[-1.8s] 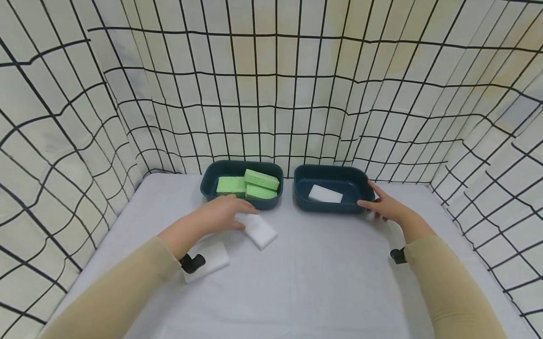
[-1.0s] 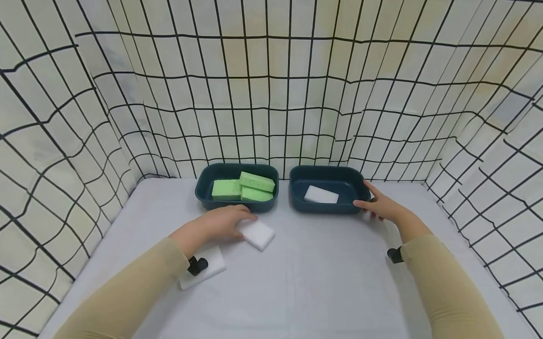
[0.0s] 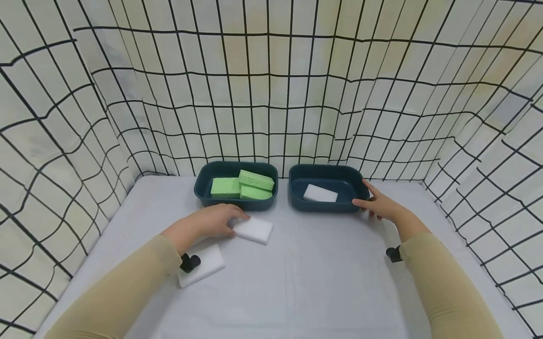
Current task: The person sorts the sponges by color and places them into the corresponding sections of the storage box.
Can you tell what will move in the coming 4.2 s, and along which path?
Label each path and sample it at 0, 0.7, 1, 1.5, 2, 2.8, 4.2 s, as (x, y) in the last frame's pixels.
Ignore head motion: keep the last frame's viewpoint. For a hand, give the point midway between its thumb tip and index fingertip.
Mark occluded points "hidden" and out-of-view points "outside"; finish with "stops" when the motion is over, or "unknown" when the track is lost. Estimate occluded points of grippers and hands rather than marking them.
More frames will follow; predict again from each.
white rectangular sponge: (253, 230) (254, 230) (261, 224) (279, 213) (304, 192) (328, 188) (340, 192)
left hand: (232, 226) (234, 225) (240, 221) (257, 212) (282, 192) (309, 185) (316, 183)

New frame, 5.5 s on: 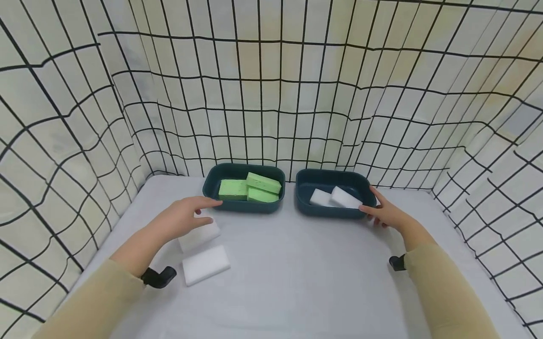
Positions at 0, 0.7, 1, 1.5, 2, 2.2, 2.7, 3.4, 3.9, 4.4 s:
white rectangular sponge: (200, 235) (200, 235) (199, 233) (200, 233) (199, 230) (197, 226) (197, 216) (238, 200) (294, 185) (313, 184)
left hand: (208, 212) (183, 232) (179, 238) (179, 240) (177, 237) (176, 233) (175, 225) (216, 206) (272, 189) (293, 186)

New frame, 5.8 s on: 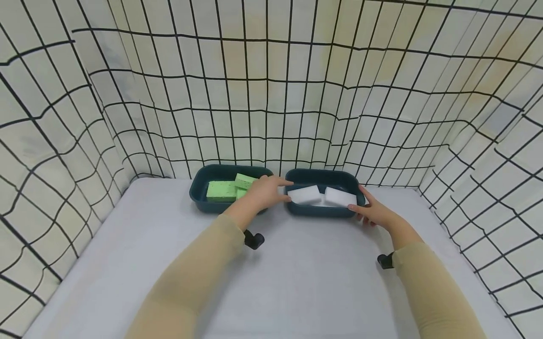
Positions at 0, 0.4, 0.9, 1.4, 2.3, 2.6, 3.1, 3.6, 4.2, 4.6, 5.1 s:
white rectangular sponge: (192, 271) (192, 271) (192, 271) (192, 271) (194, 269) (204, 259) (229, 249) (227, 247) stops
left hand: (281, 190) (260, 200) (223, 228) (197, 253) (198, 263) (207, 253) (228, 247) (223, 248) (203, 252) stops

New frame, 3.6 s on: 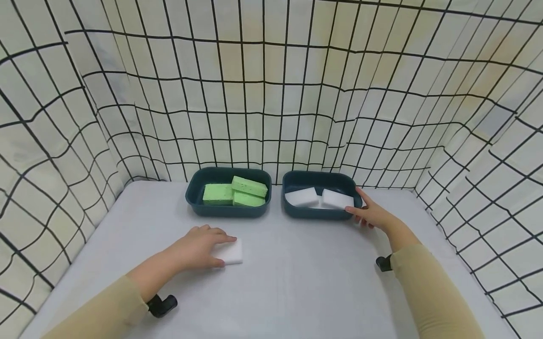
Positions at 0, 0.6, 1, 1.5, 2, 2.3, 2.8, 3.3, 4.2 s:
white rectangular sponge: (224, 251) (220, 253) (220, 252) (222, 252) (234, 237) (257, 222) (304, 192) (315, 186) (316, 186)
left hand: (220, 252) (200, 256) (199, 256) (199, 252) (211, 239) (235, 225) (282, 195) (295, 187) (297, 182)

